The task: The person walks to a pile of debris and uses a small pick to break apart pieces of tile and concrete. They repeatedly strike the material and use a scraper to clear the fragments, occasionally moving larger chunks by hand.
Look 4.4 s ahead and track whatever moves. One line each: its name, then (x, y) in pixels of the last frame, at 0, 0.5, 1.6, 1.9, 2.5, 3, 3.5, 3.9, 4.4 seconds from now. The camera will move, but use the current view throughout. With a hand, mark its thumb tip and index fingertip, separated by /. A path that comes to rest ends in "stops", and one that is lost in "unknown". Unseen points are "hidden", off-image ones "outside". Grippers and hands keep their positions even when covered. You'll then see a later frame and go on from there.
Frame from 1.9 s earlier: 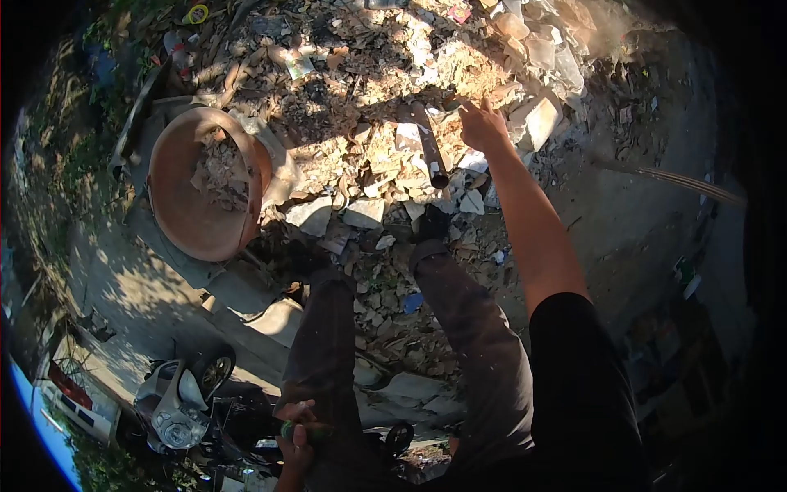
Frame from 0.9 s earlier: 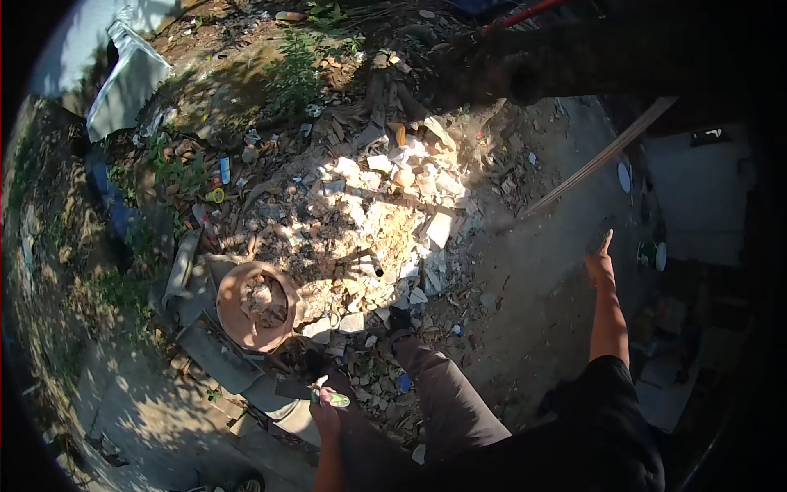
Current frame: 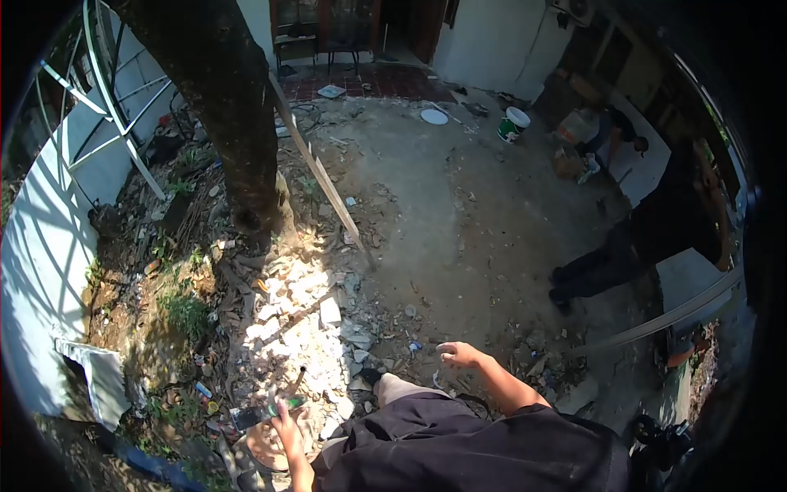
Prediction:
small metal pick with pipe handle: (300, 373) (300, 373) (301, 367) (311, 371) (287, 331) (294, 346) (297, 354) (294, 339) (317, 347)
green-handled scraper: (271, 410) (203, 471) (337, 465) (338, 461) (338, 466) (336, 468) stops
left hand: (278, 404)/(283, 400) (206, 463)/(199, 449) (344, 461)/(339, 456) (346, 456)/(339, 450) (345, 458)/(340, 455) (342, 460)/(339, 458) (346, 462)/(340, 459) (342, 463)/(337, 459) (340, 463)/(336, 459)
right hand: (445, 359)/(440, 348) (490, 401)/(491, 398) (297, 366)/(310, 368) (318, 379)/(322, 380) (289, 334)/(295, 340) (299, 350)/(304, 359) (304, 363)/(313, 361) (304, 347)/(313, 346) (318, 355)/(318, 362)

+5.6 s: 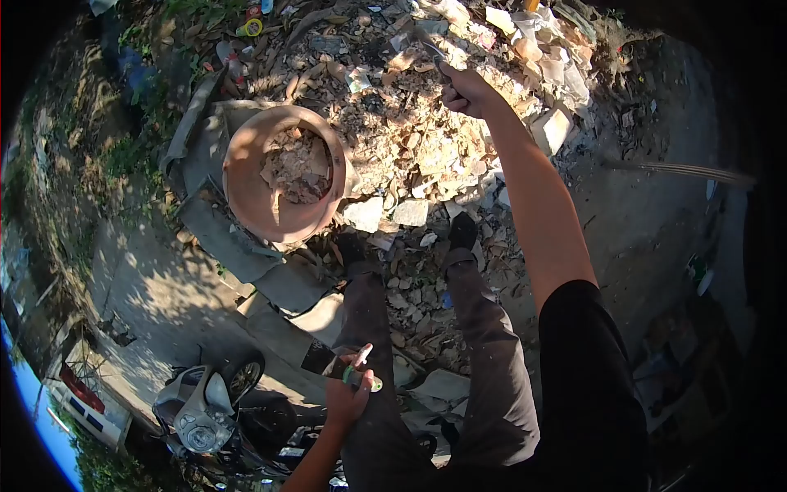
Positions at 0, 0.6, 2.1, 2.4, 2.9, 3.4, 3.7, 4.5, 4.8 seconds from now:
small metal pick with pipe handle: (439, 59) (438, 118) (464, 113) (500, 127) (496, 127) (489, 128) (488, 126) (527, 136) (530, 143)
green-handled scraper: (342, 370) (345, 369) (353, 376) (353, 377) (354, 377) (356, 378) (356, 380) (363, 372) (359, 370)
left hand: (367, 374)/(362, 363) (371, 372)/(366, 359) (377, 378)/(371, 354) (377, 378)/(370, 355) (378, 380)/(371, 361) (379, 380)/(372, 365) (381, 382)/(376, 360) stops
right hand: (443, 66)/(448, 82) (471, 137)/(470, 130) (492, 131)/(495, 123) (499, 155)/(512, 142) (488, 148)/(496, 141) (483, 150)/(488, 144) (494, 144)/(496, 139) (538, 145)/(536, 132) (538, 138)/(537, 139)

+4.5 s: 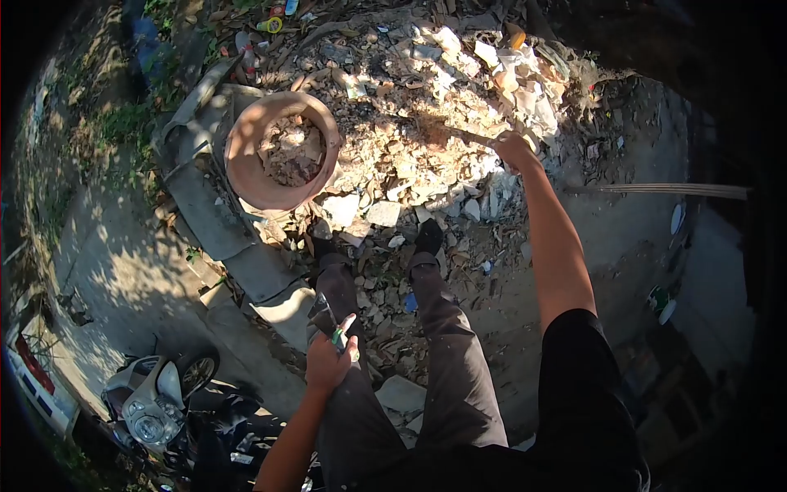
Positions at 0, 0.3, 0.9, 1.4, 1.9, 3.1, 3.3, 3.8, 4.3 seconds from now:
small metal pick with pipe handle: (494, 143) (496, 146) (470, 140) (300, 117) (204, 162) (417, 160) (437, 187) (448, 193) (506, 208)
green-handled scraper: (334, 331) (330, 329) (344, 325) (338, 322) (338, 325) (349, 321) (357, 326) (306, 331) (316, 327)
left hand: (353, 340)/(350, 318) (348, 338)/(348, 316) (357, 338)/(346, 333) (350, 337)/(342, 332) (346, 339)/(337, 342) (355, 339)/(346, 332) (364, 340)/(352, 328) (315, 336)/(311, 328) (322, 335)/(331, 329)
right hand: (503, 149)/(502, 141) (503, 142)/(502, 144) (490, 135)/(493, 135) (276, 111)/(291, 115) (191, 177)/(202, 158) (476, 112)/(465, 103) (466, 144)/(459, 146) (468, 172)/(461, 171) (534, 198)/(524, 201)

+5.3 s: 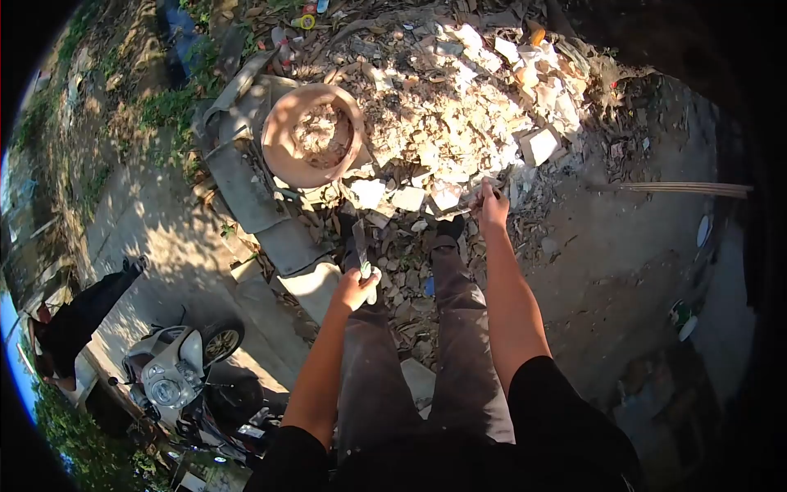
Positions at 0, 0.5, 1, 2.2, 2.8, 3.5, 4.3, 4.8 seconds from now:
small metal pick with pipe handle: (467, 203) (458, 185) (473, 141) (482, 114) (490, 128) (478, 114) (474, 129) (519, 91)
green-handled scraper: (364, 262) (378, 303) (384, 303) (363, 282) (362, 281) (361, 278) (366, 275) (364, 281)
left hand: (379, 278)/(373, 279) (386, 310)/(379, 307) (390, 308)/(385, 305) (373, 291)/(370, 281) (372, 290)/(370, 281) (372, 289)/(369, 281) (377, 285)/(370, 280) (374, 292)/(369, 282)
right hand: (486, 178)/(482, 193) (468, 152)/(469, 162) (492, 110)/(488, 118) (490, 86)/(491, 95) (491, 102)/(490, 111) (469, 110)/(479, 113) (483, 132)/(482, 132) (527, 103)/(528, 95)

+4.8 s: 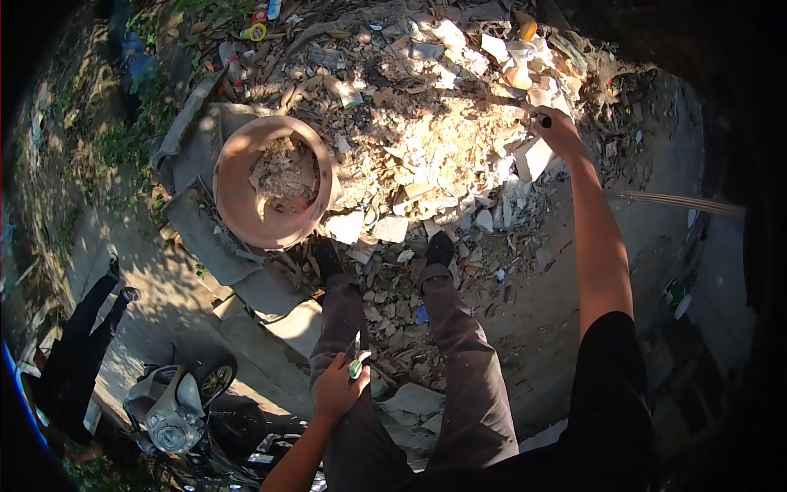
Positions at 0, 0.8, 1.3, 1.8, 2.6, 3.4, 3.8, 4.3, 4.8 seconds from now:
small metal pick with pipe handle: (523, 108) (443, 131) (443, 157) (421, 145) (351, 202) (244, 252) (354, 255) (387, 200) (514, 128)
left hand: (368, 372)/(361, 360) (364, 375)/(360, 361) (361, 377)/(358, 363) (363, 378)/(358, 367) (361, 378)/(352, 374) (358, 379)/(351, 374) (364, 377)/(359, 368) (367, 375)/(361, 365) (362, 372)/(359, 358)
right hand: (533, 124)/(532, 113) (440, 136)/(447, 126) (435, 139)/(443, 149) (430, 127)/(430, 135) (372, 227)/(370, 213) (262, 303)/(253, 300) (396, 258)/(397, 262) (415, 167)/(415, 174) (521, 121)/(519, 130)

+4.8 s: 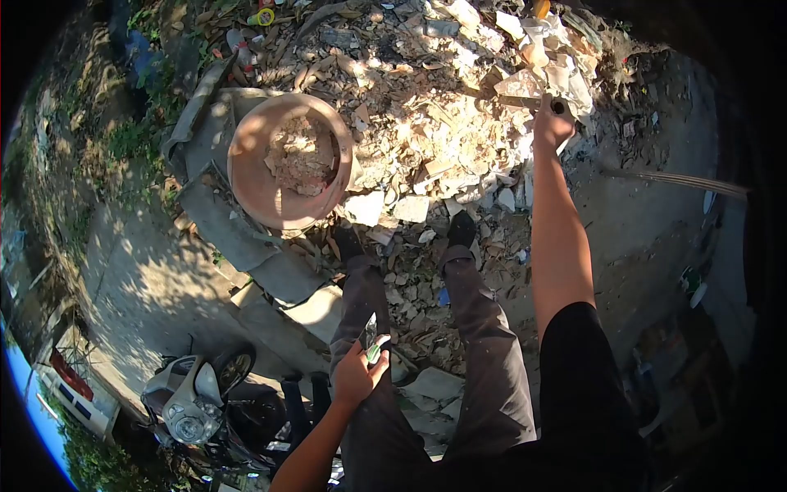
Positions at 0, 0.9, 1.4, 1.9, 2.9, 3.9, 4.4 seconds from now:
small metal pick with pipe handle: (536, 102) (454, 94) (458, 92) (467, 91) (524, 174) (302, 182) (320, 167)
green-handled scraper: (371, 343) (362, 341) (367, 339) (372, 337) (383, 341) (384, 348) (388, 348)
right hand: (543, 95)/(542, 104) (487, 84)/(485, 92) (473, 80)/(464, 88) (462, 85)/(463, 87) (523, 187)/(519, 171) (342, 217)/(328, 212) (378, 233)/(348, 222)

